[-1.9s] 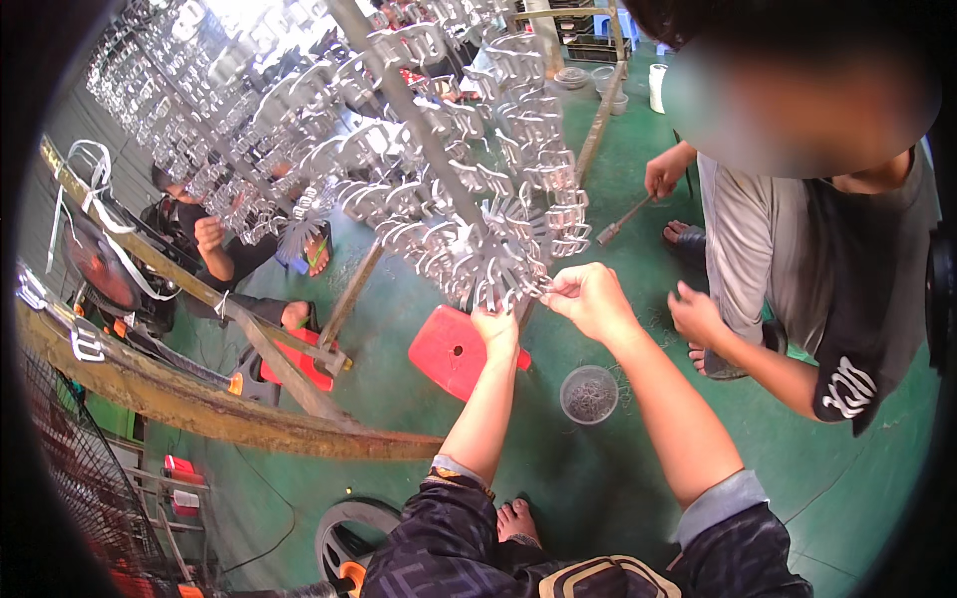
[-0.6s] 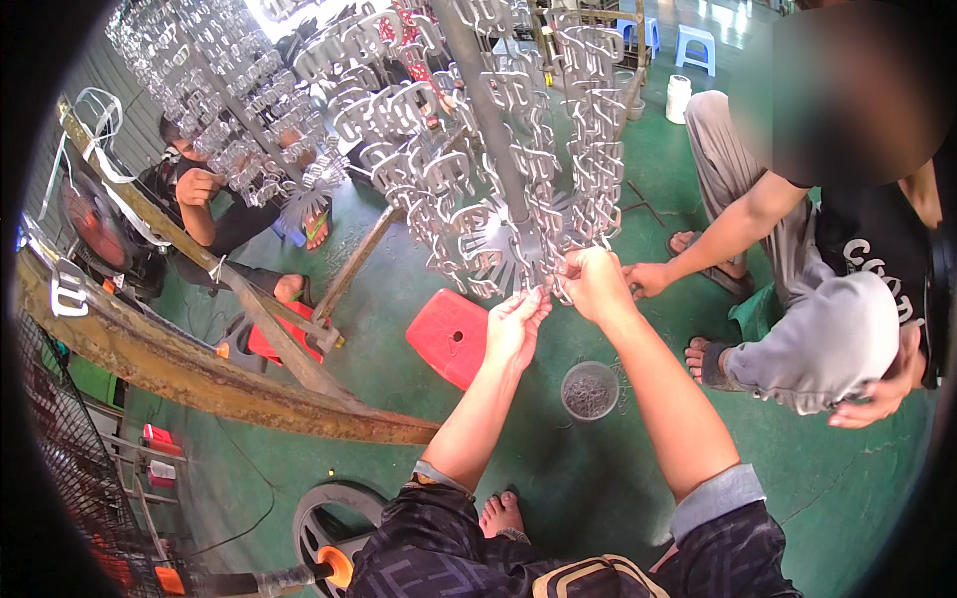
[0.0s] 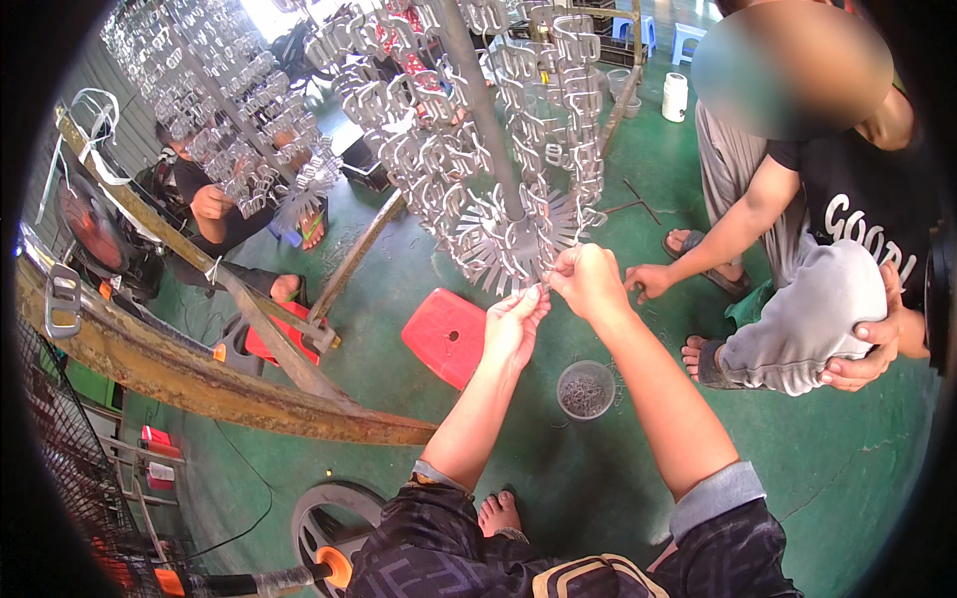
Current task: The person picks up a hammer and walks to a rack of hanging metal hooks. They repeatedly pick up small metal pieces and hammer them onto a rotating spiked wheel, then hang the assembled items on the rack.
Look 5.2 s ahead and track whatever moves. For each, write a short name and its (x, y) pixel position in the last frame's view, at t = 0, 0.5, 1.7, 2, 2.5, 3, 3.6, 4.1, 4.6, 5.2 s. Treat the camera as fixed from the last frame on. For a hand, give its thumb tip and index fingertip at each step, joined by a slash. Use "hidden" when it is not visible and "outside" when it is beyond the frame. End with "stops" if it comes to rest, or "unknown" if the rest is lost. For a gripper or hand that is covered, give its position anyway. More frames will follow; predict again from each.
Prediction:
spiked-wheel rod loaded with buckles: (481, 132) (476, 134) (397, 78) (397, 78) (397, 78) (397, 78) (397, 78) hidden hidden hidden
left hand: (532, 292)/(539, 288) (533, 292)/(539, 290) (543, 344)/(542, 330) (530, 516)/(536, 490) (567, 585)/(539, 552) unknown
right hand: (552, 277)/(554, 273) (549, 277)/(554, 273) (617, 382)/(632, 368) (729, 470)/(730, 453) (661, 465)/(665, 460) (755, 511)/(752, 496) unknown

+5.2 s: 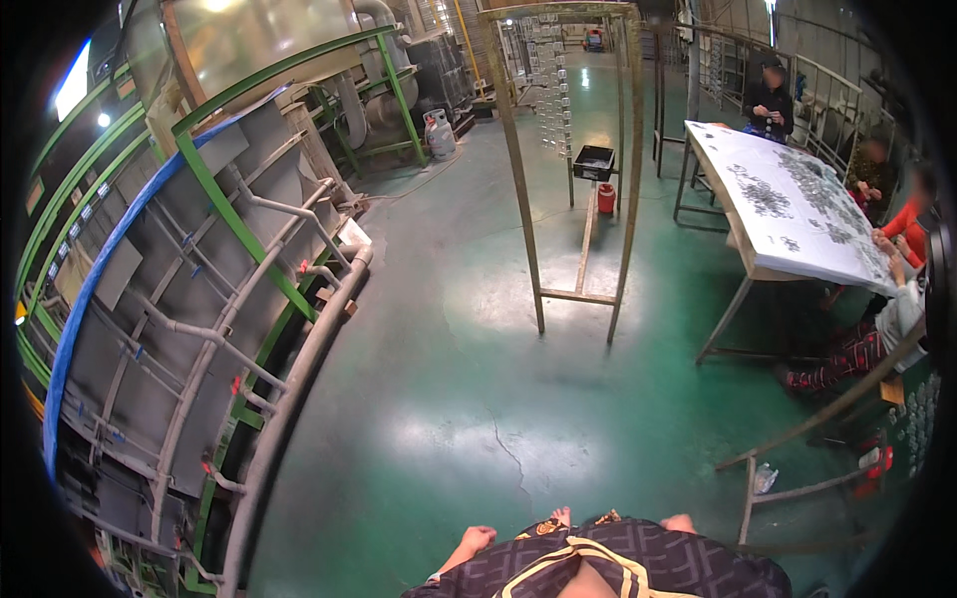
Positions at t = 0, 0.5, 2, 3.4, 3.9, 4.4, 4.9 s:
left hand: (493, 532)/(493, 533) (450, 420)/(450, 425) (461, 184)/(461, 188) (553, 90)/(553, 92) (541, 111)/(540, 113) (532, 58)/(531, 59) (519, 29)/(513, 29)
right hand: (659, 523)/(661, 526) (563, 358)/(566, 362) (517, 165)/(520, 170) (563, 35)/(561, 35) (575, 35)/(573, 36) (594, 82)/(594, 83) (583, 78)/(583, 79)

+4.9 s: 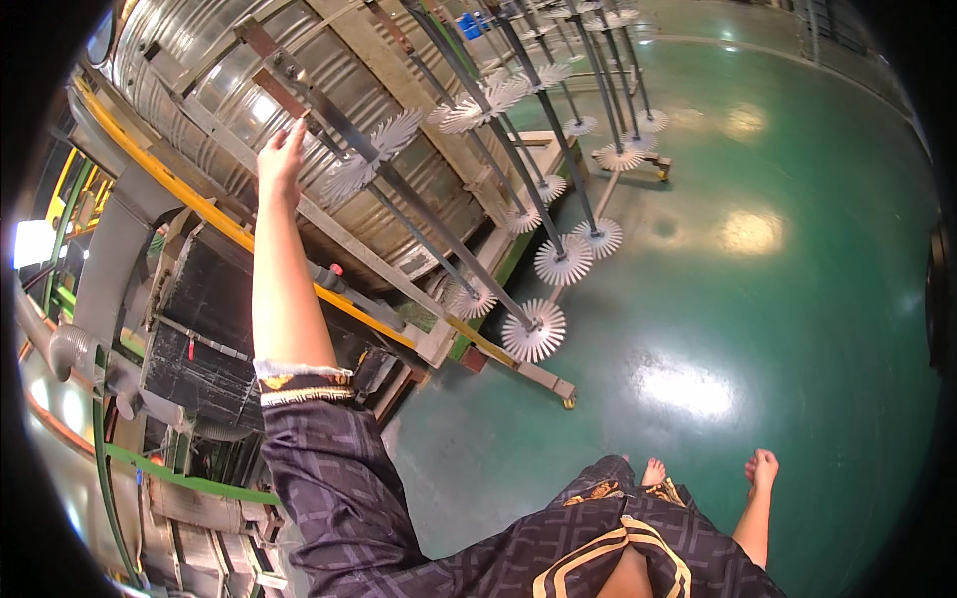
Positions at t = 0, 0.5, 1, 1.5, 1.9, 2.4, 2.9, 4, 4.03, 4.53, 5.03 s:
hooked metal rod with two spiked wheels: (419, 206) (390, 198) (369, 214) (363, 510) outside hidden hidden outside outside outside outside
left hand: (300, 126)/(286, 133) (319, 83)/(322, 93) (249, 38)/(270, 69) (92, 162)/(140, 235) unknown
right hand: (759, 452)/(756, 454) (743, 403)/(741, 408) (705, 281)/(705, 283) (522, 413)/(496, 419) (485, 567)/(462, 567) outside (452, 552)/(455, 546) unknown

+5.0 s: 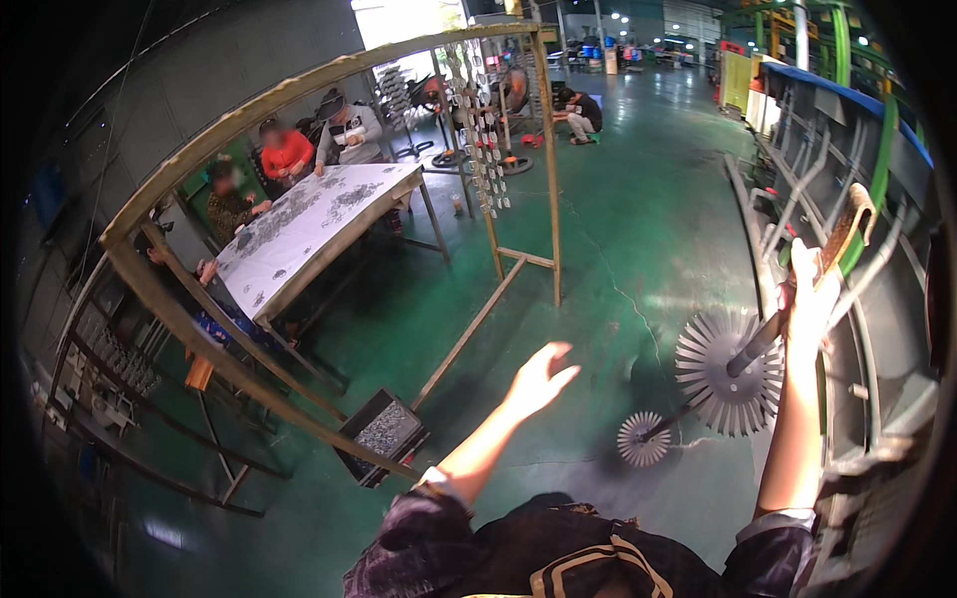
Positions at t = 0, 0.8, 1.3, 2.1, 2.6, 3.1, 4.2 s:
hooked metal rod with two spiked wheels: (718, 381) (652, 130) (634, 96) (577, 68) (555, 68) (546, 72) (516, 75)
left hand: (576, 371)/(567, 350) (602, 240)/(599, 243) (564, 274)/(560, 281) (560, 192)/(561, 194) (541, 170)/(541, 173) (533, 142)/(533, 145) (533, 149)/(533, 154)

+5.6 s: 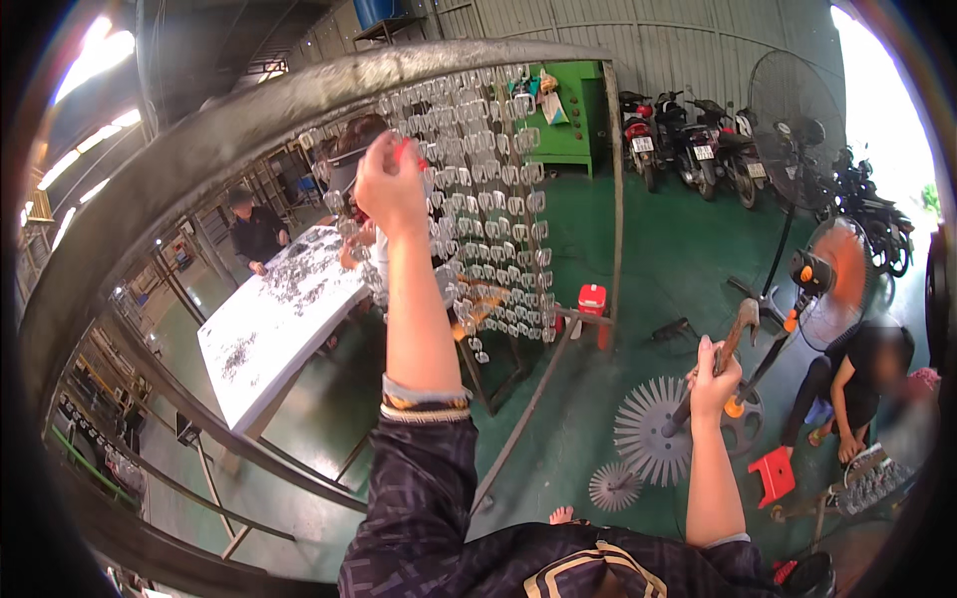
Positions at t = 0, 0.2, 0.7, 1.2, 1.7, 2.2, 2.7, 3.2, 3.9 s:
hooked metal rod with two spiked wheels: (661, 437) (659, 393) (677, 357) (682, 332) (681, 299) (678, 295) (678, 301) (662, 305) (660, 312)
string of silver metal buckles: (437, 269) (435, 233) (449, 231) (477, 241) (566, 343) (625, 398) (627, 396) (615, 357) (614, 356)
left hand: (412, 144)/(388, 138) (393, 99)/(364, 99) (377, 93)/(357, 92) (431, 125)/(430, 119) (566, 286)/(565, 280) (630, 362)/(631, 355) (634, 363)/(632, 357) (589, 335)/(587, 323) (312, 124)/(292, 128)
right hand: (708, 339)/(706, 362) (701, 307)/(699, 329) (704, 275)/(704, 295) (699, 241)/(702, 261) (705, 206)/(711, 231) (701, 192)/(707, 219) (699, 191)/(704, 221) (687, 190)/(692, 217) (692, 198)/(695, 226)

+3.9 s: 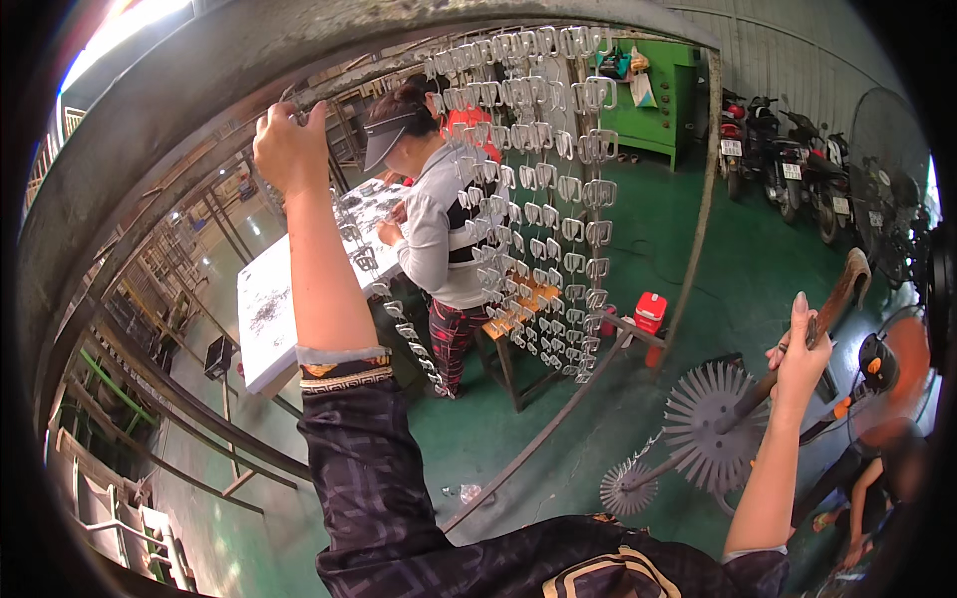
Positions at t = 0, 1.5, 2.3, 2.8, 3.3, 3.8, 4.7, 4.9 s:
string of silver metal buckles: (374, 277) (392, 284) (358, 280) (366, 267) (375, 270) (367, 278) (379, 264) (384, 272)
left hand: (313, 106)/(288, 111) (315, 103)/(307, 94) (289, 136)/(278, 129) (303, 105)/(290, 98) (301, 108)/(286, 111) (305, 107)/(295, 119) (303, 91)/(293, 100) (311, 98)/(303, 105)
right hand: (804, 295)/(794, 329) (796, 301)/(786, 335) (786, 299)/(777, 332) (788, 303)/(778, 336) (789, 309)/(779, 340) unknown

